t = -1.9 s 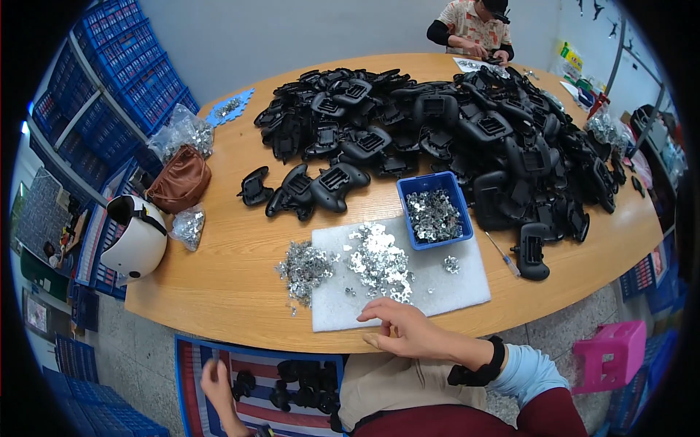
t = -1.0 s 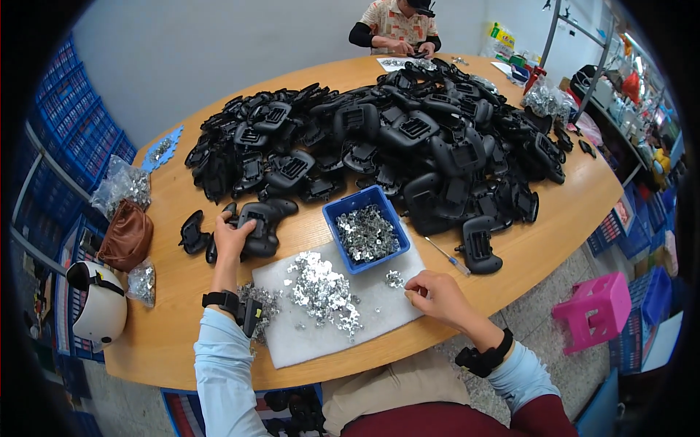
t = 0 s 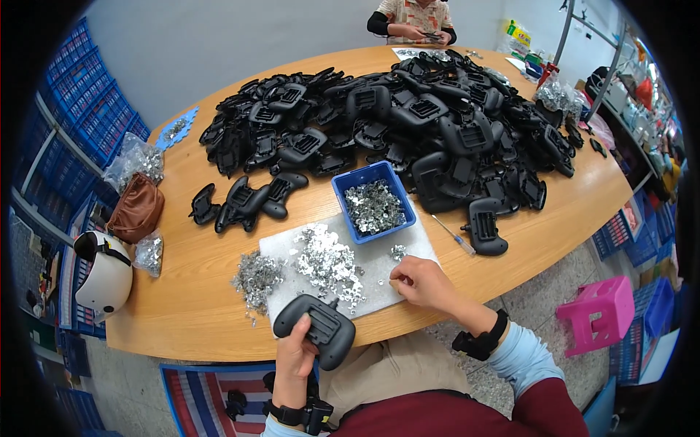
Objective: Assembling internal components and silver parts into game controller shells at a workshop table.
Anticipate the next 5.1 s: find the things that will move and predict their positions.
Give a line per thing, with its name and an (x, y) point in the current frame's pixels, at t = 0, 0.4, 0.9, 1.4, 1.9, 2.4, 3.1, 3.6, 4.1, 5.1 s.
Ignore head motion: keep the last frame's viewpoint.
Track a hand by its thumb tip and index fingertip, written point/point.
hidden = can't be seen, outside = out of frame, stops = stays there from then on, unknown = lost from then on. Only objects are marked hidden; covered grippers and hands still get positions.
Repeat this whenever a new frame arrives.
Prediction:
black game controller shell: (318, 328) (334, 335) (348, 331) (350, 337) stops
small silver metal contact: (381, 282) (372, 288) (362, 295) (352, 302) (350, 306) (350, 309) (347, 307) (348, 309) hidden hidden
left hand: (303, 317)/(308, 307) (317, 308)/(328, 305) (339, 300)/(347, 302) (343, 305)/(350, 305) (345, 306)/(351, 307) (345, 308)/(349, 311) (345, 309)/(350, 309) (341, 310)/(347, 312) (346, 309)/(353, 310) (340, 309)/(350, 309)
right hand: (396, 283)/(394, 280) (388, 282)/(393, 279) (382, 291)/(382, 283) (370, 317)/(366, 309) (367, 319)/(365, 310) (373, 324)/(363, 310) (367, 319)/(363, 311) (369, 323)/(361, 311) (369, 328)/(364, 320) (364, 326)/(360, 301)

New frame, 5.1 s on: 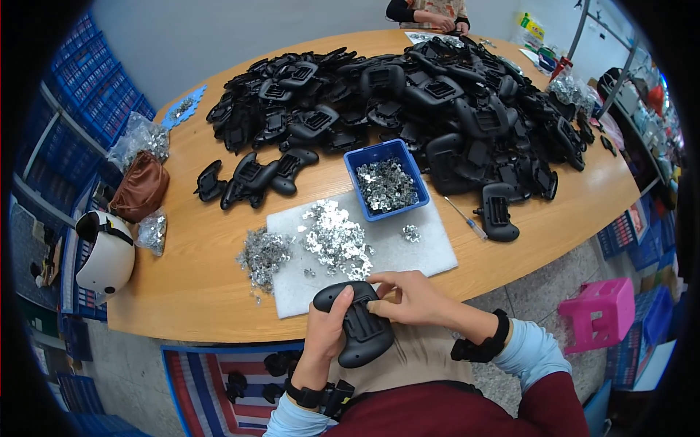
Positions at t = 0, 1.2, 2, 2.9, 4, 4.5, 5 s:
black game controller shell: (358, 322) (359, 321) (352, 318) (370, 308) (366, 312) (354, 326) (320, 353)
left hand: (349, 289)/(358, 289) (341, 302)/(353, 295) (343, 300)/(350, 291) (357, 284)/(366, 280) (358, 294)/(356, 283) (340, 309)/(348, 302) (311, 341)/(316, 334)
right hand: (373, 307)/(368, 281) (367, 307)/(367, 283) (361, 303)/(362, 278) (390, 286)/(389, 281) (377, 297)/(378, 270) (360, 316)/(362, 289) (325, 346)/(325, 320)

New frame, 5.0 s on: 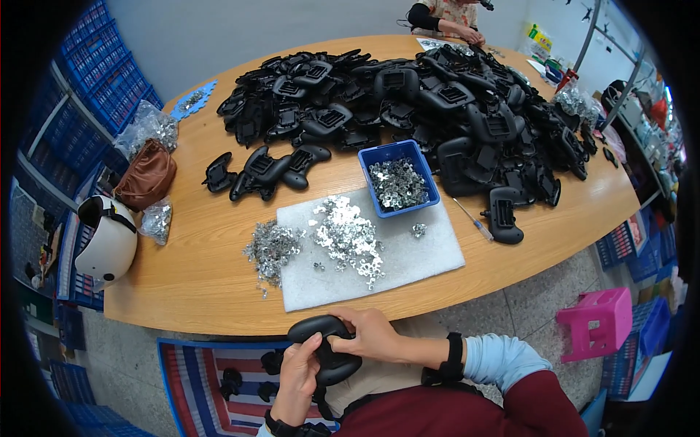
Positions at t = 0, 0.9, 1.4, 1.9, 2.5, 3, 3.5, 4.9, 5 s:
black game controller shell: (326, 349) (332, 344) (319, 310) (315, 311) (280, 322) (245, 333) (247, 334) (296, 321) (302, 320)
left hand: (318, 335)/(322, 329) (322, 344)/(309, 306) (306, 304)/(304, 296) (305, 312)/(302, 300) (274, 328)/(267, 317) (239, 338)/(232, 327) (240, 339)/(235, 330) (279, 320)/(280, 316) (289, 318)/(288, 314)
right hand: (332, 340)/(332, 315) (352, 346)/(342, 336) (368, 278)/(365, 273) (370, 263)/(367, 259) (330, 237)/(327, 234) (286, 286)/(280, 283) (273, 283)/(270, 283) (348, 283)/(341, 280) (341, 283)/(336, 277)

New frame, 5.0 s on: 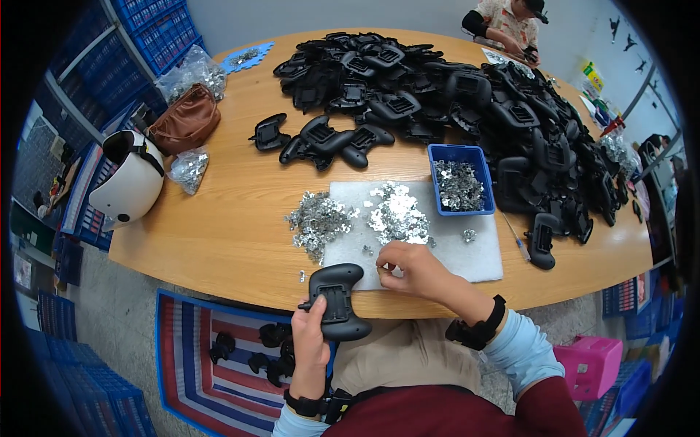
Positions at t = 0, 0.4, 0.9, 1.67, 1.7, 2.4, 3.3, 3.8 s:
black game controller shell: (335, 303) (360, 300) (365, 290) (373, 285) (373, 284) (374, 278) (379, 288) (382, 290)
small silver metal plate: (382, 269) (362, 285) (369, 271) (380, 265) (380, 265) (381, 259) (383, 270) hidden
left hand: (322, 298)/(321, 294) (347, 295)/(343, 289) (357, 281)/(352, 277) (370, 274)/(363, 270) (370, 273)/(362, 270) (367, 264)/(362, 262) (376, 277)/(366, 271) (375, 280)/(366, 273)
right hand: (385, 273)/(381, 265) (371, 292)/(367, 283) (379, 279)/(375, 269) (390, 272)/(385, 262) (390, 271)/(386, 262) (389, 263)/(385, 255) (395, 280)/(389, 266) (392, 284)/(394, 264)

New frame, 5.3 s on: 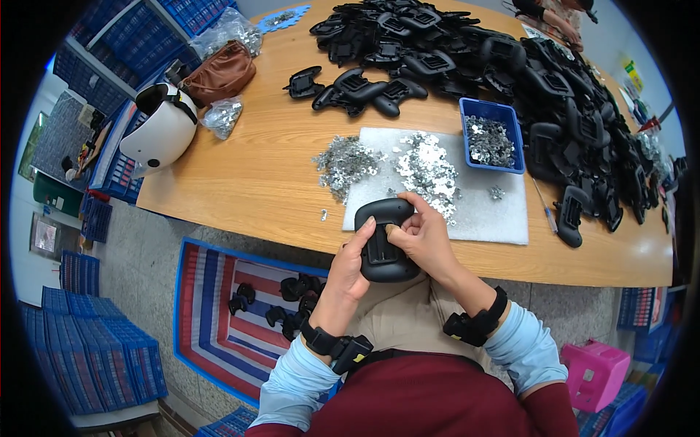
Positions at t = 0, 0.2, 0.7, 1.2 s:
black game controller shell: (386, 239) (384, 239) (385, 247) (352, 241)
left hand: (368, 221)/(383, 217) (369, 221)/(381, 221) (372, 230)/(383, 232) (335, 225)/(345, 222)
right hand: (389, 229)/(396, 202) (389, 230)/(395, 201) (390, 243)/(399, 202) (471, 201)/(468, 186)

